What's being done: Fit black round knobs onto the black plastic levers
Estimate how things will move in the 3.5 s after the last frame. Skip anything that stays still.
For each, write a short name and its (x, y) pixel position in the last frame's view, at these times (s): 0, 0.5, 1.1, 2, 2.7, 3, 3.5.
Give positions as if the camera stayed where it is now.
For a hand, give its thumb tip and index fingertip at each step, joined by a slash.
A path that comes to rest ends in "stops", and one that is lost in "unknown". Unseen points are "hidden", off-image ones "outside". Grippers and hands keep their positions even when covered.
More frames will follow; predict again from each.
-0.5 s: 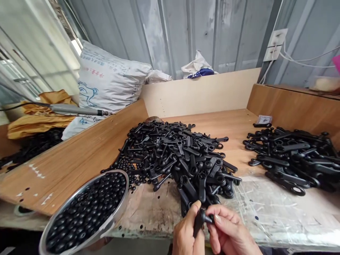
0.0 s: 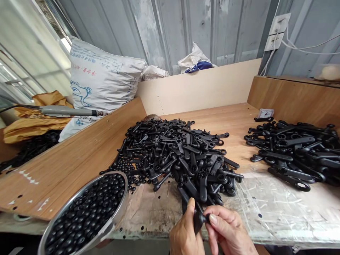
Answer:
black plastic lever: (198, 220) (202, 212) (215, 207) (199, 215) (204, 217) (196, 203) (170, 217)
black round knob: (208, 219) (212, 210) (243, 209) (211, 213) (215, 214) hidden hidden
left hand: (194, 218)/(191, 201) (196, 213)/(194, 196) (216, 208)/(215, 194) (200, 214)/(197, 198) (199, 214)/(195, 196) (186, 210)/(190, 191) (152, 228)/(161, 214)
right hand: (210, 215)/(204, 218) (213, 203)/(210, 213) (246, 203)/(234, 203) (211, 207)/(204, 209) (215, 206)/(209, 218) (205, 197)/(208, 219) (149, 199)/(147, 197)

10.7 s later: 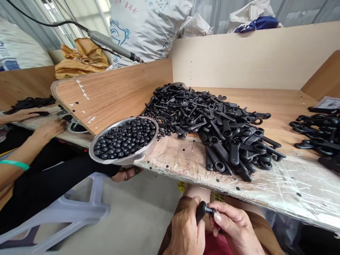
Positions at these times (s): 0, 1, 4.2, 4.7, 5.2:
right hand: (215, 216)/(208, 209) (209, 205)/(202, 215) (253, 186)/(253, 181) unknown

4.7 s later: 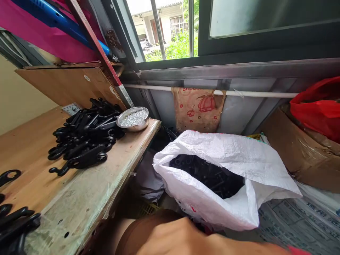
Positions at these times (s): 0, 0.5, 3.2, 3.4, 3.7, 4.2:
white woven sack of black parts: (218, 181) (211, 179) hidden hidden hidden (135, 200)

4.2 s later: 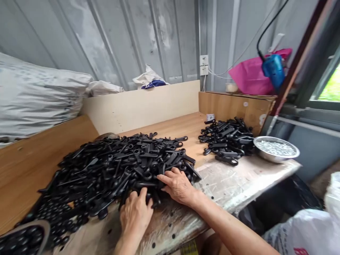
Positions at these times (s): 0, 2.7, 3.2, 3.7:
right hand: (164, 190)/(158, 179) outside outside outside

